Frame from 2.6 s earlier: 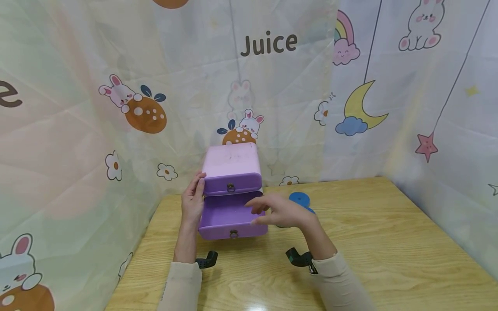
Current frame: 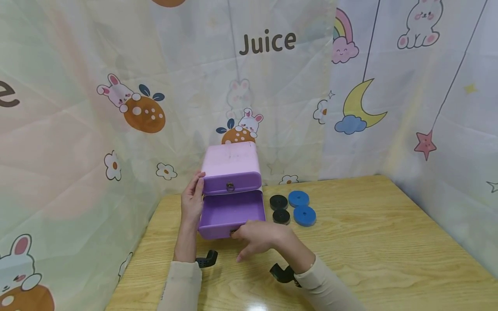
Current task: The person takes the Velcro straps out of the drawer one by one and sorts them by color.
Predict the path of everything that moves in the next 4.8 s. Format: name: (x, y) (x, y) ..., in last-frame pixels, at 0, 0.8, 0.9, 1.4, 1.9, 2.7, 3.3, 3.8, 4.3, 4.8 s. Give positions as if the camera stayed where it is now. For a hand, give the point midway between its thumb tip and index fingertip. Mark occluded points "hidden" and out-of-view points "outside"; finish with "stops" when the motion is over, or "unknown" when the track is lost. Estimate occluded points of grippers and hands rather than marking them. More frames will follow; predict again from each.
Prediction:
purple plastic drawer: (232, 217) (232, 217) (232, 217) (232, 217) (233, 214) (233, 211) (233, 210) (233, 210) (233, 208) (233, 205)
right hand: (238, 257) (238, 249) (238, 246) (235, 241) (236, 237) (235, 226) (234, 223) (235, 223) (235, 219) (235, 216)

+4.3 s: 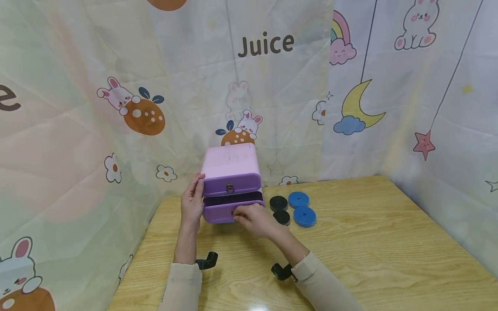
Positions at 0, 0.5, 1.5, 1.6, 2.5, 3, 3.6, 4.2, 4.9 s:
right hand: (235, 220) (235, 217) (236, 213) (236, 213) (236, 208) (236, 208) (235, 209) (236, 222) (235, 229)

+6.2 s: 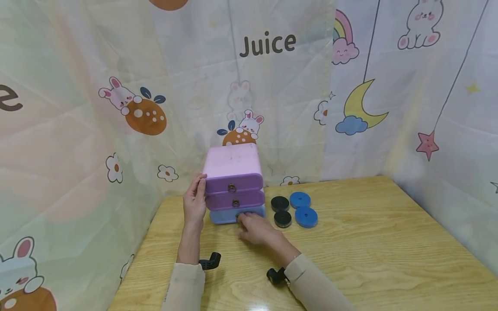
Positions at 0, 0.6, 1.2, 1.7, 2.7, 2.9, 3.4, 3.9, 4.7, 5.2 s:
light blue plastic drawer: (237, 215) (237, 215) (237, 215) (237, 218) (237, 220) (237, 221) (237, 223) (237, 226) (237, 231) (238, 231)
right hand: (240, 230) (241, 229) (239, 227) (240, 230) (240, 220) (239, 223) (240, 238) (241, 242) (241, 251) (249, 228)

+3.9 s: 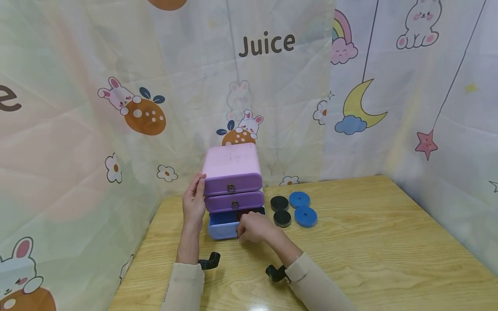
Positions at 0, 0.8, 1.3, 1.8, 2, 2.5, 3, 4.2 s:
red Velcro strap roll: hidden (251, 215) (250, 218) (250, 219) (250, 218) (251, 220) (269, 206) (316, 193)
right hand: (241, 241) (240, 251) (248, 227) (249, 228) (250, 228) (252, 228) (273, 211) (316, 194)

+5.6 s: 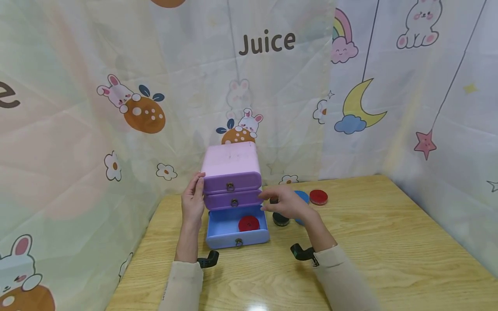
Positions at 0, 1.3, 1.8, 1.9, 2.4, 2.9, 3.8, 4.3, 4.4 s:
red Velcro strap roll: (248, 224) (248, 224) (248, 224) (248, 224) (259, 215) (286, 203) (324, 207) (326, 211) (326, 211)
right hand: (262, 204) (254, 230) (254, 230) (253, 230) (264, 221) (290, 209) (328, 213) (330, 217) (330, 217)

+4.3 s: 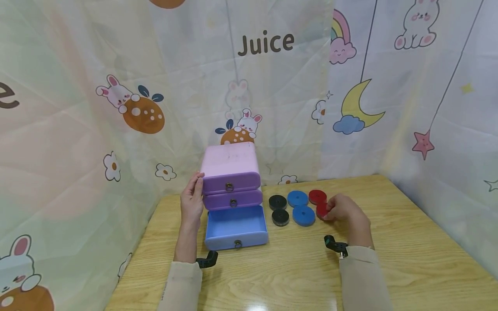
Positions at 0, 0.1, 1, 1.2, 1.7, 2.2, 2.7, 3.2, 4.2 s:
light blue plastic drawer: (236, 230) (236, 230) (236, 230) (236, 230) (236, 230) (236, 229) (236, 229) (235, 226) (234, 215)
right hand: (329, 217) (329, 217) (272, 211) (257, 217) (242, 241) (243, 264) (244, 261) (242, 243) (237, 223)

